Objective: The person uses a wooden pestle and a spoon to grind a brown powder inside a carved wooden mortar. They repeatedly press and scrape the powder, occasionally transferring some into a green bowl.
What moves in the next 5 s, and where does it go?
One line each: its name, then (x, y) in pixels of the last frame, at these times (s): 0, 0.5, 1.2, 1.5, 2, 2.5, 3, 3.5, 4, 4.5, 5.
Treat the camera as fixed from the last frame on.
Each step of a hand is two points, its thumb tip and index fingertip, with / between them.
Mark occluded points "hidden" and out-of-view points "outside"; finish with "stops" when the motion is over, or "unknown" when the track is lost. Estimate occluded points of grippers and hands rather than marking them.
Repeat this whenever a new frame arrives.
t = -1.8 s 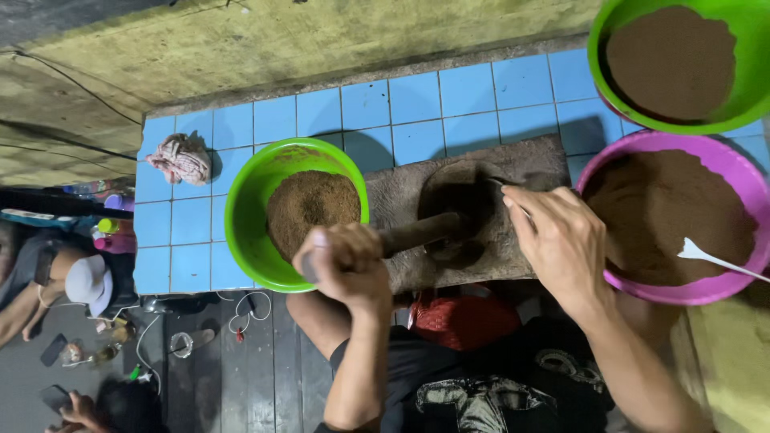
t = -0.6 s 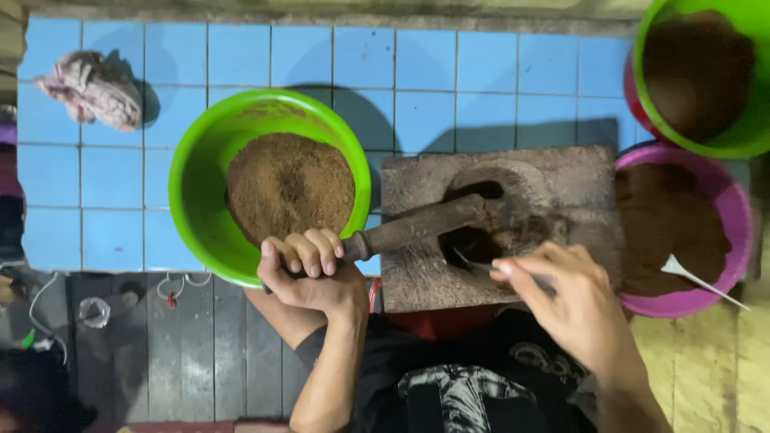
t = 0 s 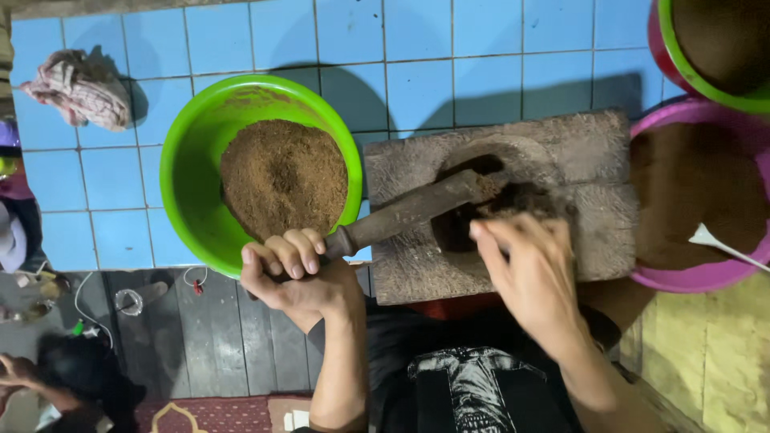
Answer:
metal spoon: (481, 233) (534, 237) (558, 239) (533, 248) (525, 234) (517, 238) (582, 247) (533, 223) (576, 220) (519, 218) (568, 220)
left hand: (245, 255)/(273, 275) (253, 241)/(273, 258) (255, 232)/(274, 254) (259, 230)/(275, 252) (258, 230)/(274, 252) (256, 227)/(272, 249) (257, 224)/(271, 251) (256, 224)/(271, 252) (255, 233)/(278, 258) stops
right hand: (476, 233)/(473, 236) (534, 246)/(541, 238) (569, 273)/(574, 261) (540, 276)/(543, 265) (531, 260)/(530, 249) (518, 263)/(519, 252) (606, 256)/(595, 247) (545, 227)/(537, 222) (604, 224)/(594, 216) (534, 226)/(529, 217) (589, 215)/(583, 220)

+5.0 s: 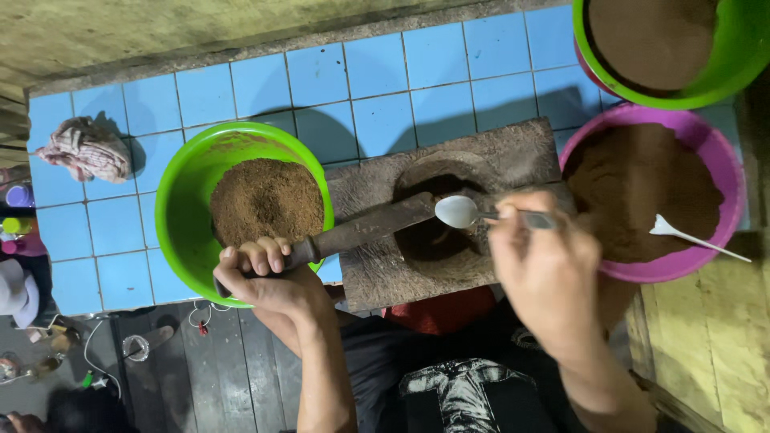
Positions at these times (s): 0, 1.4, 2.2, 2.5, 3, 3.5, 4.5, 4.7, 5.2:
metal spoon: (494, 215) (504, 198) (510, 204) (486, 208) (504, 208) (498, 221) (491, 226) (506, 221) (485, 243)
left hand: (230, 255)/(253, 275) (234, 253)/(248, 276) (232, 251)/(250, 274) (231, 244)/(248, 268) (185, 270)/(246, 271) (181, 300)/(252, 284) (189, 298)/(252, 286) stops
right hand: (510, 209)/(507, 214) (517, 191)/(512, 196) (527, 198)/(516, 199) (495, 209)/(488, 204) (526, 212)/(521, 204) (509, 230)/(504, 217) (504, 229)/(499, 219) (520, 224)/(519, 216) (494, 252)/(498, 244)

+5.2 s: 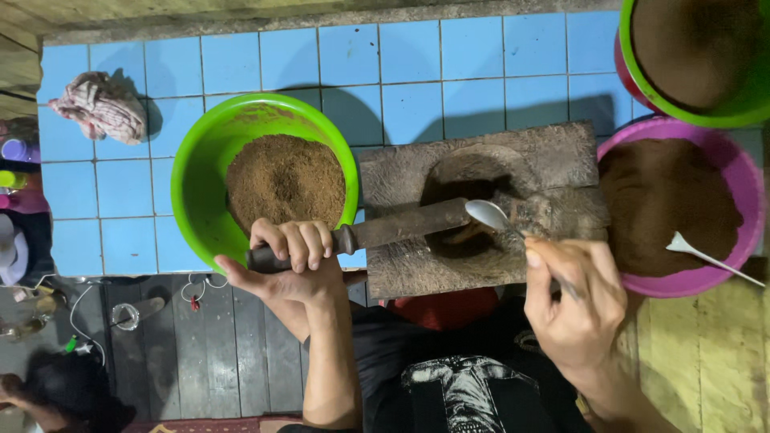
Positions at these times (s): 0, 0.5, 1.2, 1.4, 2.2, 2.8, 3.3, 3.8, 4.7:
metal spoon: (525, 239) (524, 235) (512, 231) (508, 222) (530, 233) (518, 187) (511, 192) (503, 196) (501, 187)
left hand: (219, 262)/(284, 258) (232, 250)/(282, 259) (257, 234)/(279, 251) (258, 233)/(278, 250) (257, 230)/(278, 251) (249, 250)/(278, 254) (263, 241)/(274, 253) (266, 243)/(274, 255) (272, 245)/(276, 253)
right hand: (533, 250)/(539, 242) (535, 248)/(525, 240) (519, 258)/(517, 249) (513, 245)/(512, 240) (540, 255)/(541, 248) (525, 204)/(518, 185) (525, 214)/(508, 196) (516, 219)/(496, 201) (519, 211)/(501, 192)

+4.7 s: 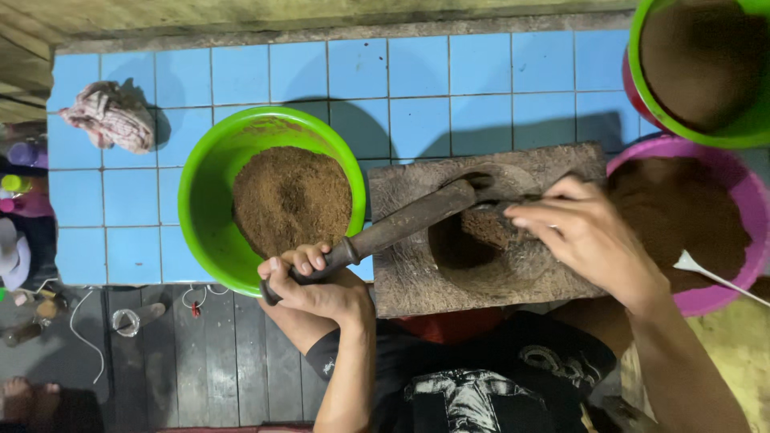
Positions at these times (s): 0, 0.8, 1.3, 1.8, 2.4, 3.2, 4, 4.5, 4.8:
metal spoon: (510, 207) (497, 220) (474, 244) (513, 252) (487, 251) (484, 251) (480, 243) (517, 262) (508, 256)
right hand: (529, 232)/(511, 212) (517, 246)/(496, 227) (509, 273)/(476, 259) (529, 270)/(516, 255) (492, 255)/(490, 245) (497, 256)/(492, 251) (500, 253)/(494, 242) (531, 254)/(529, 253) (519, 243)/(522, 236)

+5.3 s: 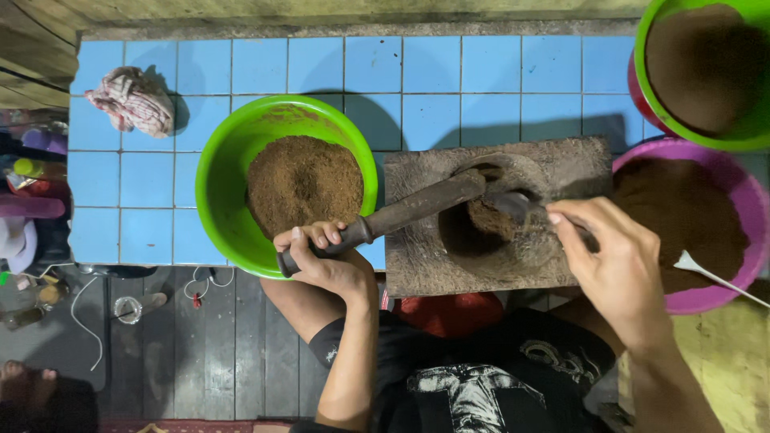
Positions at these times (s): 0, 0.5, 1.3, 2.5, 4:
metal spoon: (541, 212) (511, 206) (522, 209) (519, 246) (501, 228)
right hand: (555, 220)/(551, 209) (525, 224)/(520, 209) (537, 225)/(530, 210) (524, 266)/(525, 242) (499, 234)/(497, 240)

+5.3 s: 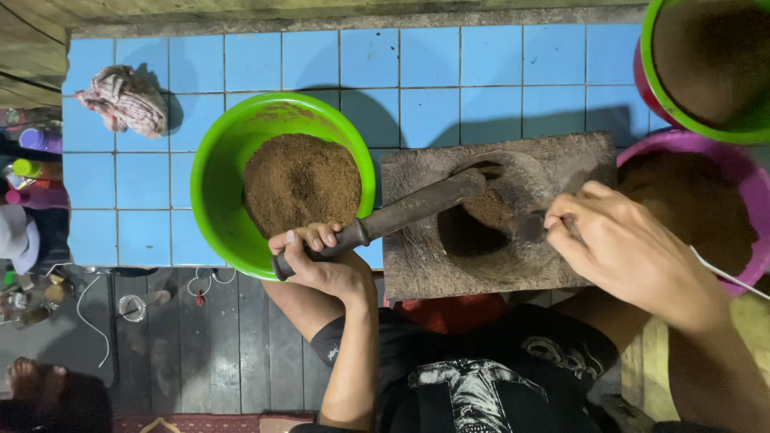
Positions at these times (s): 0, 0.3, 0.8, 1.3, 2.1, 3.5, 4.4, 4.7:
metal spoon: (547, 225) (536, 212) (516, 212) (545, 214) (516, 203) (523, 192) (510, 198) (509, 210)
right hand: (553, 229)/(557, 232) (553, 216)/(547, 217) (525, 218)/(521, 217) (559, 210)/(560, 221) (535, 235)/(517, 210) (538, 215)/(519, 207) (528, 219)/(513, 205) (527, 227)/(514, 208)

